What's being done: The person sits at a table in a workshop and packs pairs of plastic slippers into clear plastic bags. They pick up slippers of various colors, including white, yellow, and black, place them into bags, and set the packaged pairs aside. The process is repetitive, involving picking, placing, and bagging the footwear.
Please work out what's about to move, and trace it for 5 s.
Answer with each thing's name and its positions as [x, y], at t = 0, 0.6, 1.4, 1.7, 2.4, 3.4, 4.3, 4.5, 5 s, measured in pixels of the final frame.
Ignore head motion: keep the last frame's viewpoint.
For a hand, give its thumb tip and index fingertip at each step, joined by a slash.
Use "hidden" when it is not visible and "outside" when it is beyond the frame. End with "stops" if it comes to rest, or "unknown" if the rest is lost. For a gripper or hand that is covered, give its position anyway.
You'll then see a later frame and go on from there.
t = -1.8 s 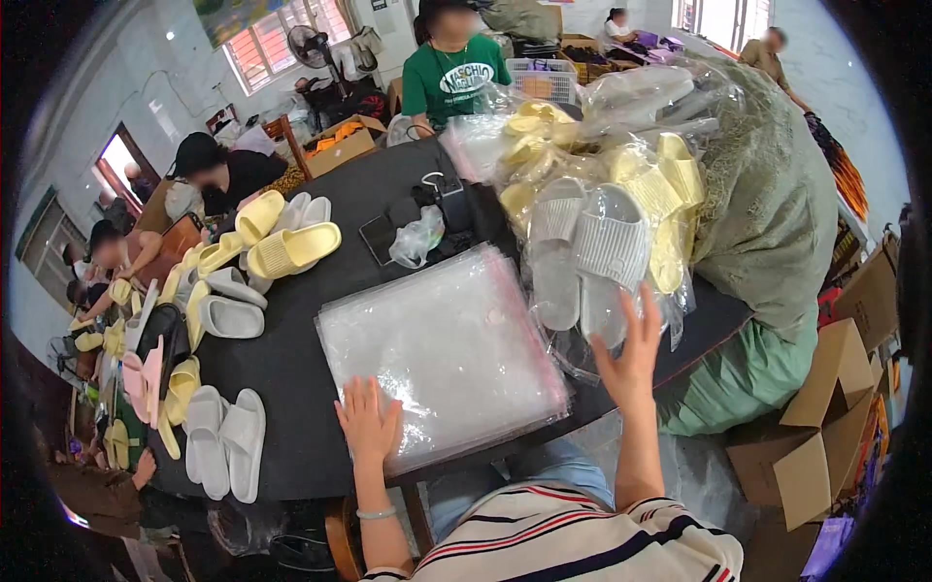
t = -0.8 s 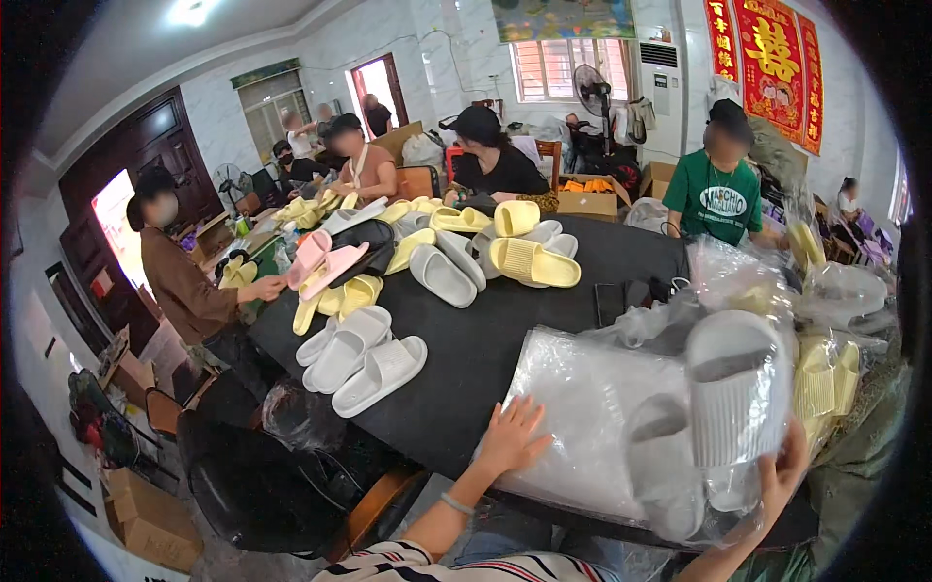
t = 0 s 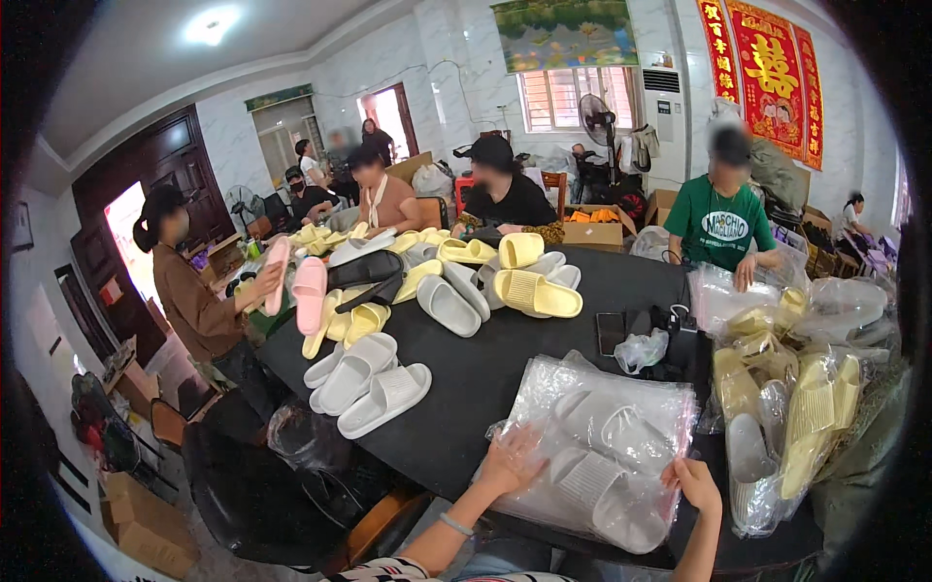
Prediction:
pair of grey slippers: [612, 463] [607, 463] [625, 464] [617, 466] [617, 466] [590, 453] [777, 482] [756, 482] [590, 458]
left hand: [542, 462]/[539, 432] [501, 439]/[493, 420] [484, 476]/[475, 448] [478, 486]/[471, 450] [544, 466]/[537, 435] [525, 432]/[527, 416] [543, 443]/[521, 410] [541, 444]/[520, 411] [526, 446]/[520, 412]
right hand: [678, 459]/[669, 480] [640, 513]/[676, 468] [688, 520]/[718, 489] [693, 512]/[697, 495] [699, 502]/[675, 497] [609, 460]/[600, 442] [782, 451]/[769, 433] [767, 440]/[754, 421] [582, 463]/[588, 438]

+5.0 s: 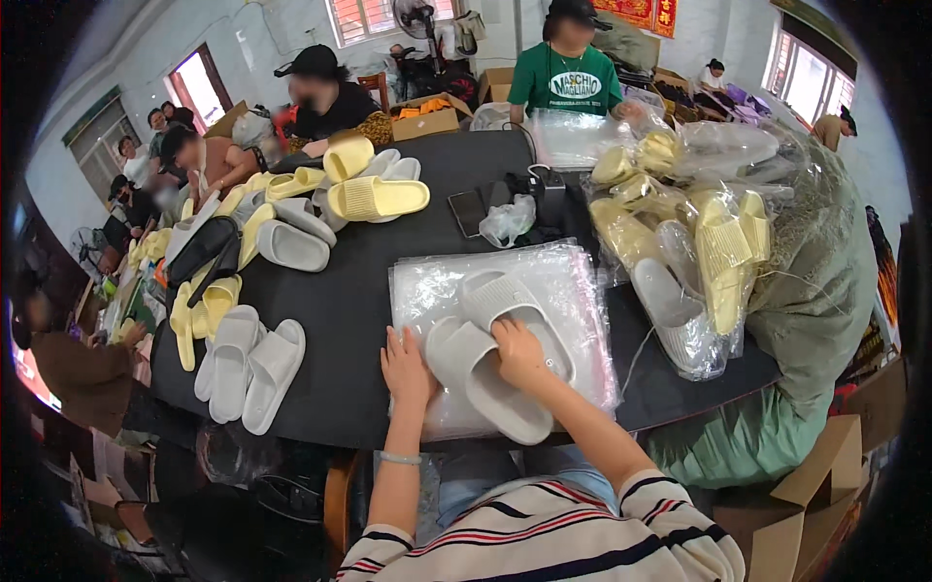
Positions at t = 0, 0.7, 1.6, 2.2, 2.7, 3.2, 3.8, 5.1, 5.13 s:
pair of grey slippers: [499, 349] [500, 338] [498, 337] [468, 337] [242, 308] [250, 316] stops
left hand: [429, 359]/[406, 327] [416, 344]/[401, 329] [502, 343]/[485, 321] [475, 338]/[462, 324] [244, 309]/[249, 300] [379, 330]/[365, 317] [418, 353]/[396, 323] stops
right hand: [493, 356]/[488, 329] [490, 334]/[499, 314] [551, 316]/[547, 313] [549, 324]/[547, 319] [547, 327]/[544, 319] [566, 316]/[562, 301] [557, 319]/[568, 290] [665, 335]/[671, 325] [664, 334]/[670, 325]

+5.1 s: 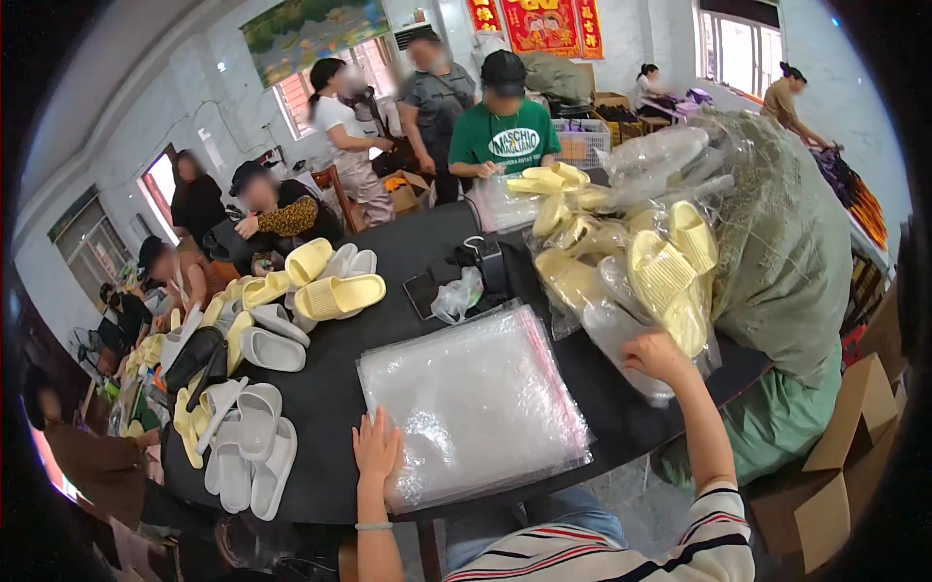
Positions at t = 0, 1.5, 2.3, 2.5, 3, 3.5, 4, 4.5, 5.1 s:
pair of grey slippers: [623, 330] [489, 398] [468, 364] [412, 368] [442, 404] [468, 405] stops
clear plastic bag: [623, 333] [474, 402] [473, 365] [409, 369] [445, 408] [470, 418] [468, 414] [463, 415] [471, 412]
left hand: [399, 432]/[379, 408] [395, 434]/[374, 405] [418, 446]/[404, 420] [424, 447]/[408, 424] [424, 447]/[398, 414] [390, 437]/[381, 420] [385, 454]/[376, 435] [403, 440]/[381, 420] [423, 434]/[398, 414]
right hand: [629, 367]/[633, 357] [564, 383]/[563, 373] [475, 314]/[470, 329] [486, 303]/[482, 324] [526, 432]/[521, 408] [569, 420]/[570, 420] [552, 449]/[543, 444] [542, 408]/[523, 393] [460, 406]/[441, 396]

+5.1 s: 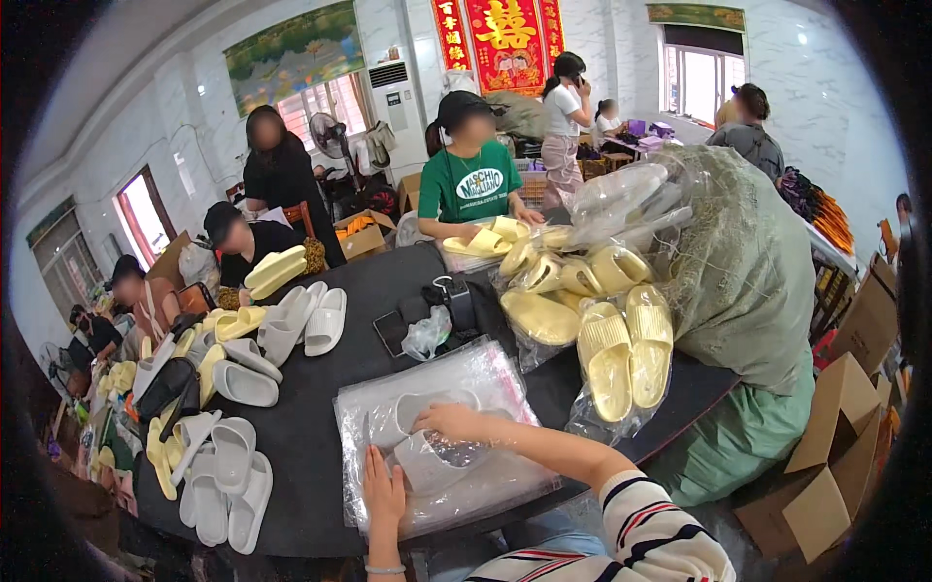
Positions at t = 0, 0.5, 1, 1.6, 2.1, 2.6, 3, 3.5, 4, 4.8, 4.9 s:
pair of grey slippers: [434, 439] [444, 440] [492, 404] [546, 354] [550, 411] [433, 434] [433, 440] [422, 426] [378, 438] [208, 457] [207, 458]
left hand: [397, 468]/[372, 448] [401, 468]/[376, 448] [405, 465]/[373, 448] [429, 473]/[388, 448] [429, 472]/[389, 449] [373, 467]/[368, 454] [389, 472]/[376, 458] [438, 431]/[424, 413] [395, 446]/[379, 437] [280, 489]/[251, 455] [282, 500]/[253, 469]
right hand: [432, 439]/[413, 430] [456, 437]/[429, 428] [514, 402]/[495, 393] [510, 375]/[503, 364] [543, 409]/[530, 404] [449, 428]/[448, 400] [502, 437]/[498, 422] stops

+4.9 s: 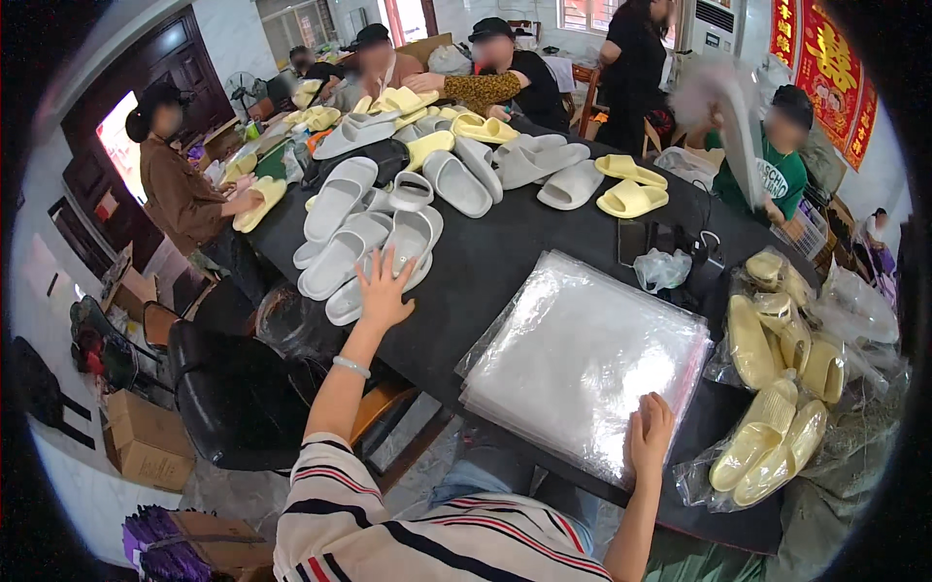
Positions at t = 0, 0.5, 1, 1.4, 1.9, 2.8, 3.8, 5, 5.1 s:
pair of grey slippers: [379, 223] [366, 208] [349, 199] [376, 200] stops
pair of yellow slippers: [772, 441] [772, 441] [772, 441] [772, 441] [772, 441] [767, 435] [622, 394] [610, 390] [611, 389]
clear plastic bag: [760, 450] [760, 450] [760, 450] [760, 450] [760, 450] [755, 441] [618, 396] [604, 394] [605, 393]
left hand: [413, 302]/[413, 258] [399, 283]/[387, 249] [354, 265]/[337, 236] [351, 267]/[326, 245] [492, 331]/[491, 308] [499, 357]/[505, 324] [500, 356]/[508, 324] [498, 353]/[505, 334] [498, 350]/[503, 331]
right hand: [638, 416]/[649, 398] [642, 418]/[650, 401] [643, 417]/[650, 403] [638, 417]/[647, 402] [669, 422]/[694, 407] [755, 451]/[763, 451] [678, 423]/[674, 415] [660, 464]/[672, 453] [663, 463]/[675, 451]

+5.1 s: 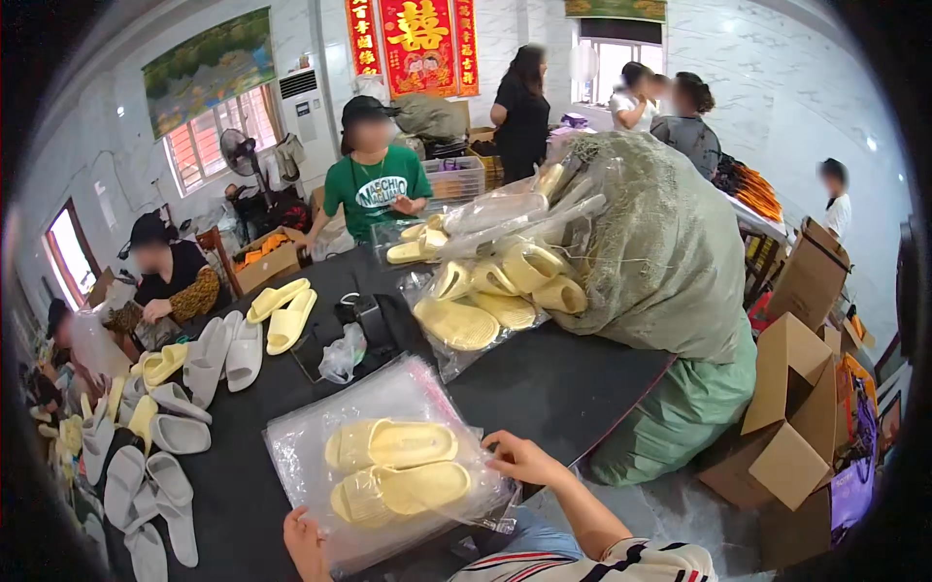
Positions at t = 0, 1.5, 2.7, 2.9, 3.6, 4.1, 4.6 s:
pair of yellow slippers: [395, 470] [361, 470] [562, 345] [456, 436] [555, 421] [400, 466] [400, 466]
clear plastic bag: [398, 474] [381, 472] [389, 463] [342, 482] [384, 465] stops
left hand: [311, 523]/[300, 508] [322, 508]/[304, 498] [312, 513]/[300, 498] [313, 512]/[301, 497] [314, 513]/[304, 498] [318, 512]/[305, 497] [297, 447]/[285, 441]
right hand: [491, 461]/[490, 445] [379, 470]/[356, 459] [520, 364]/[520, 340] [416, 445]/[409, 418] [530, 435]/[531, 417] [395, 466]/[399, 451] [394, 468]/[399, 456]

